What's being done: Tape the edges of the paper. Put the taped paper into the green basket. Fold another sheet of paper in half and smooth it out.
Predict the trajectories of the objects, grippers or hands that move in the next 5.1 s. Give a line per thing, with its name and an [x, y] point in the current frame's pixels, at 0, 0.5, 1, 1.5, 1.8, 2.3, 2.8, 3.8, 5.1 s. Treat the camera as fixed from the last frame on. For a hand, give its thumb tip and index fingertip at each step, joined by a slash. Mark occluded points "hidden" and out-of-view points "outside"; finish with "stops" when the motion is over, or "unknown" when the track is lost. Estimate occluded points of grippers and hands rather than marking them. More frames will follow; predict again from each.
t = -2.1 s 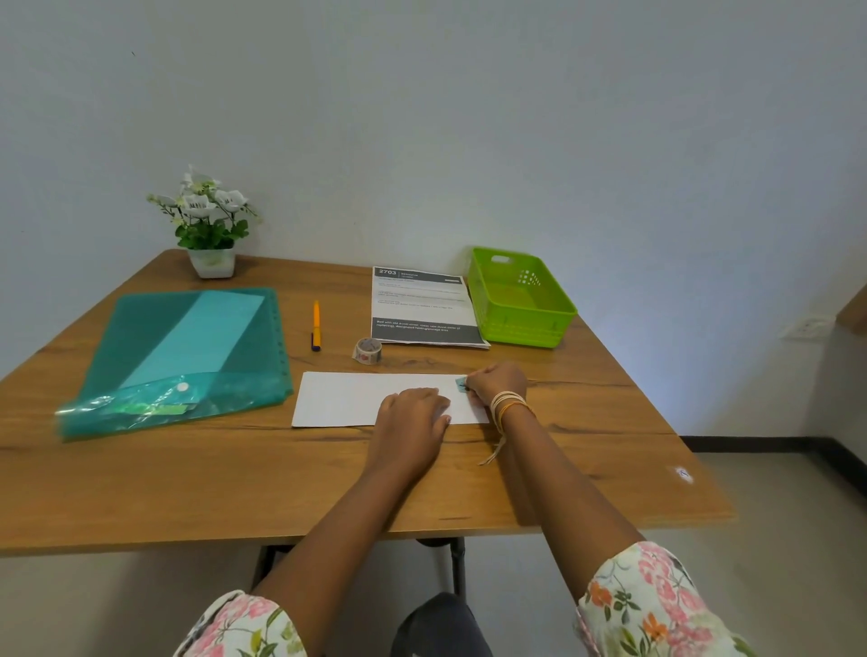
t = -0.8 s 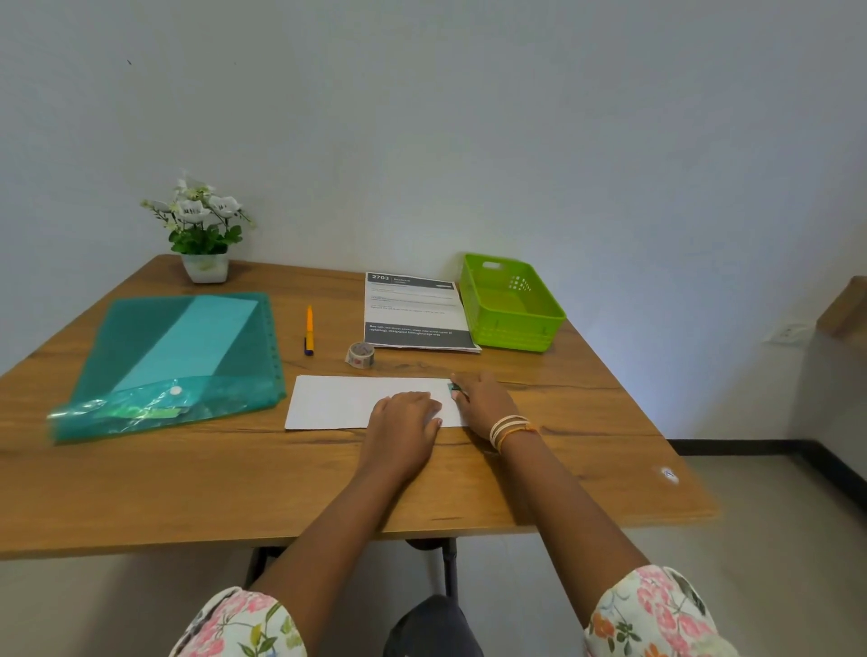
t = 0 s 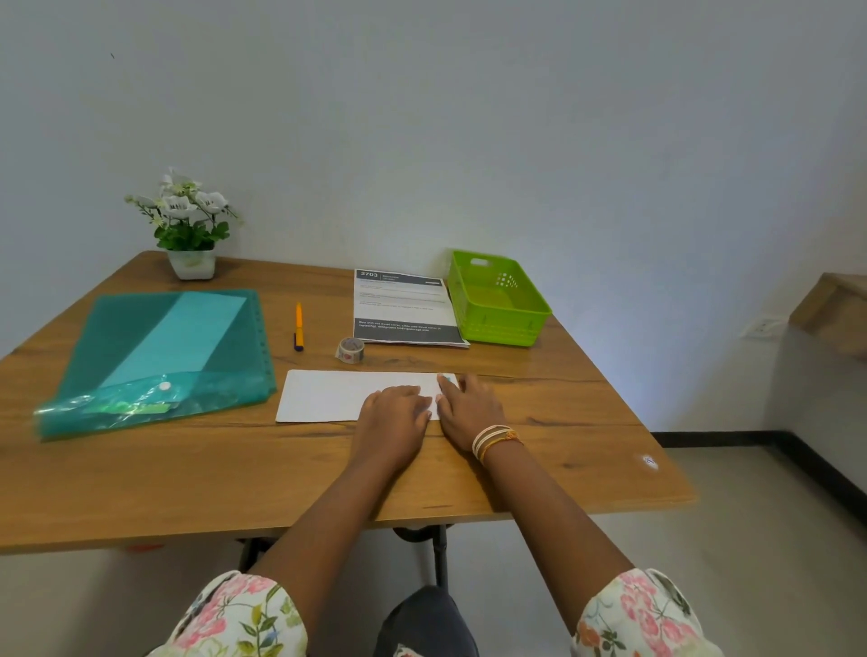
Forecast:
white envelope with teal sticker: [368, 396] [368, 398] [378, 406] [421, 431] [475, 348] [517, 281] [492, 289] [490, 299] [490, 299]
left hand: [427, 404]/[430, 392] [418, 404]/[424, 387] [422, 422]/[395, 374] [439, 389]/[416, 381] [462, 321]/[454, 327] [505, 307]/[497, 306] [473, 300]/[474, 295] [375, 387]/[378, 364] [358, 361]/[357, 354]
right hand: [440, 392]/[442, 371] [429, 413]/[462, 391] [457, 411]/[474, 398] [476, 398]/[496, 396] [489, 384]/[481, 391] [532, 307]/[532, 295] [505, 294]/[518, 295] [402, 351]/[405, 337] [443, 336]/[433, 329]

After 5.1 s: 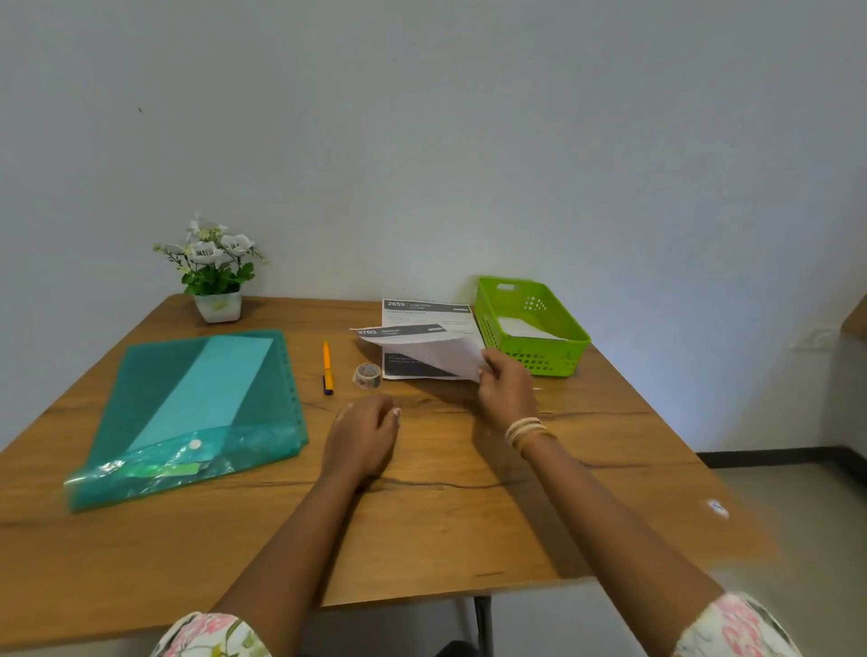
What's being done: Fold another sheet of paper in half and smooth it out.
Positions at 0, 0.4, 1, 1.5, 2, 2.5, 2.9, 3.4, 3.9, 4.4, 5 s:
printed sheet marked 2703: [427, 348] [466, 397] [467, 471] [469, 478] [482, 463] [494, 458] [492, 457] [490, 455] [485, 445] [479, 446] [464, 445]
left hand: [394, 406]/[392, 396] [354, 394]/[369, 391] [374, 434]/[365, 399] [379, 438]/[366, 398] [376, 421]/[372, 392] [446, 469]/[439, 441] [424, 449]/[417, 414] [409, 445]/[423, 422] [434, 455]/[425, 418] [440, 473]/[445, 424] [439, 469]/[429, 407]
right hand: [484, 374]/[472, 367] [562, 445]/[562, 441] [576, 446]/[571, 440] [420, 479]/[421, 445] [471, 456]/[483, 429] [489, 430]/[484, 435] [484, 462]/[482, 440] [425, 464]/[457, 446] [499, 470]/[521, 437] [500, 479]/[508, 456] [468, 485]/[471, 459]

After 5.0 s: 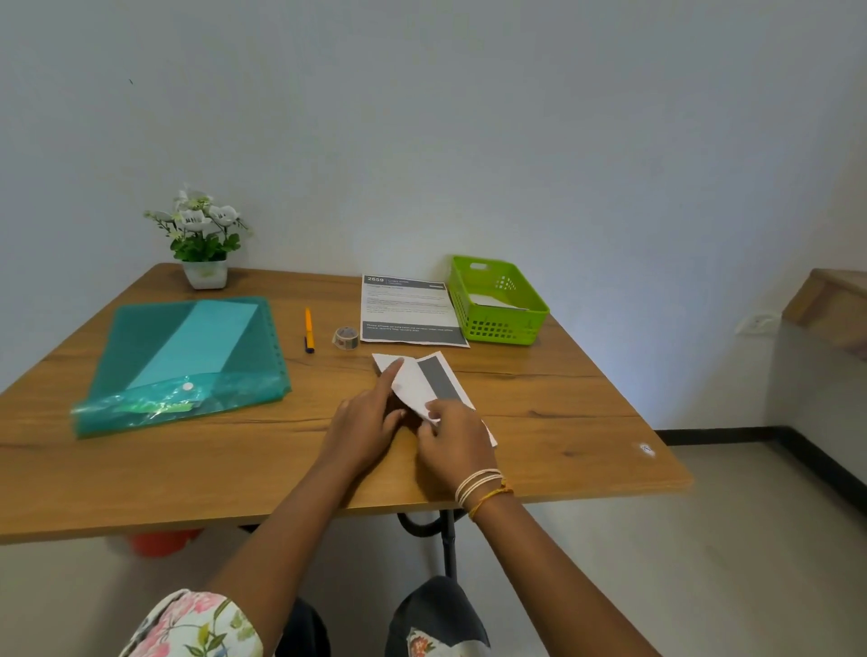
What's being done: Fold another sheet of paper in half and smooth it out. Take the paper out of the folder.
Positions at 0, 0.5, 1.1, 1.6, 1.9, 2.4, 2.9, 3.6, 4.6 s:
printed sheet marked 2703: [425, 390] [433, 401] [423, 404] [420, 404] [421, 405] [462, 384] stops
teal plastic folder: [188, 363] [188, 363] [188, 363] [188, 363] [188, 363] [188, 363] [188, 363] [188, 357] [205, 370]
left hand: [403, 408]/[395, 355] [408, 408]/[401, 362] [400, 404]/[400, 377] [397, 408]/[386, 373] [401, 411]/[389, 374] [406, 412]/[390, 376] [402, 409]/[391, 379] [245, 422]/[255, 402] [223, 417]/[213, 383]
right hand: [426, 416]/[430, 398] [490, 412]/[477, 405] [411, 402]/[419, 376] [451, 410]/[467, 384] [431, 416]/[453, 382] [456, 391]/[472, 371] [436, 408]/[433, 390] [291, 392]/[293, 359] [325, 416]/[294, 386]

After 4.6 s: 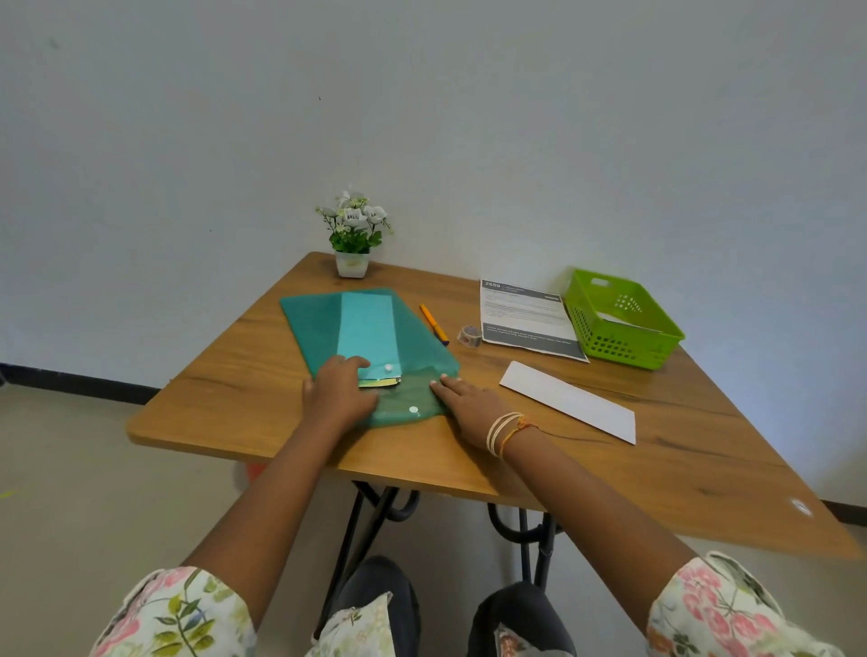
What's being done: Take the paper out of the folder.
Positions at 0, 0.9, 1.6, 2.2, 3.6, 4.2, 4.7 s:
teal plastic folder: [366, 350] [380, 348] [384, 347] [370, 345] [370, 336] [359, 334] [348, 328]
white envelope with yellow flap strip: [367, 333] [367, 333] [384, 334] [418, 368] [519, 371] [487, 394] [494, 406]
left hand: [374, 393]/[367, 363] [348, 360]/[343, 368] [346, 360]/[339, 370] [343, 369]/[337, 375] [381, 392]/[390, 355] [404, 379]/[385, 356] [394, 371]/[348, 346]
right hand: [457, 409]/[432, 376] [428, 381]/[438, 400] [406, 372]/[409, 372] [502, 358]/[496, 366] [535, 364]/[529, 367] [511, 382]/[517, 382] [526, 393]/[517, 391]

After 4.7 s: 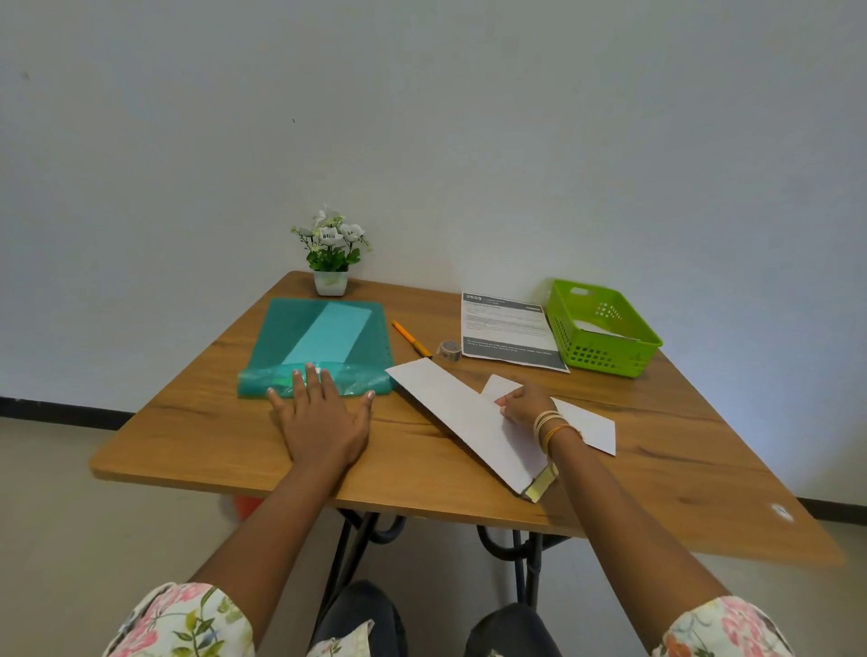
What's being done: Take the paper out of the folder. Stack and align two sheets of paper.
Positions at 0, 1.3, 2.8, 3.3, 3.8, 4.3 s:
printed sheet marked 2703: [561, 415] [567, 420] [593, 447] [575, 467] [551, 444] [543, 438]
white envelope with yellow flap strip: [470, 421] [464, 407] [447, 375] stops
left hand: [367, 390]/[320, 366] [481, 461]/[478, 429] [471, 417]/[467, 418] [469, 416]/[465, 414] [471, 416]/[470, 410] [475, 422]/[474, 416]
right hand: [504, 406]/[495, 404] [538, 418]/[569, 409] [544, 442]/[554, 398] [527, 453]/[535, 422] [507, 430]/[519, 418] [529, 441]/[538, 428]

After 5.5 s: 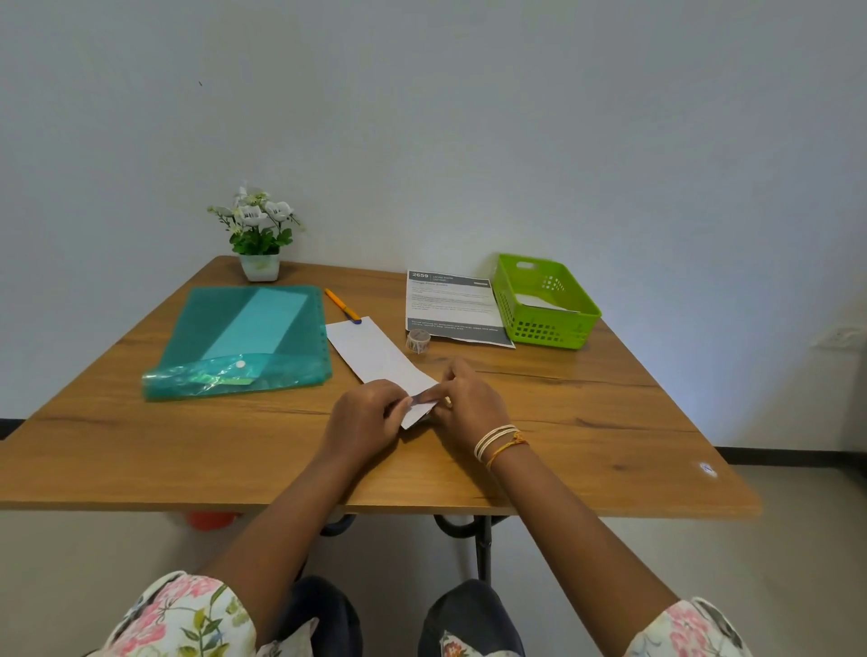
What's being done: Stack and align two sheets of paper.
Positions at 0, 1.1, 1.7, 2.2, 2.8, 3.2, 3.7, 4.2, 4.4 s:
white envelope with yellow flap strip: [378, 359] [376, 358] [381, 361] [382, 366] [380, 366] [385, 369] [390, 371] [392, 366] [410, 369]
left hand: [410, 401]/[410, 396] [404, 402]/[404, 399] [407, 404]/[406, 398] [409, 406]/[405, 402] [410, 415]/[416, 404] [403, 420]/[411, 402] [400, 423]/[398, 412] [395, 402]/[396, 393] [380, 391]/[382, 382]
right hand: [421, 405]/[414, 389] [416, 408]/[415, 392] [424, 404]/[418, 390] [434, 414]/[433, 402] [428, 410]/[427, 409] [440, 414]/[436, 402] [426, 400]/[448, 393] [422, 393]/[437, 385] [466, 394]/[467, 386]

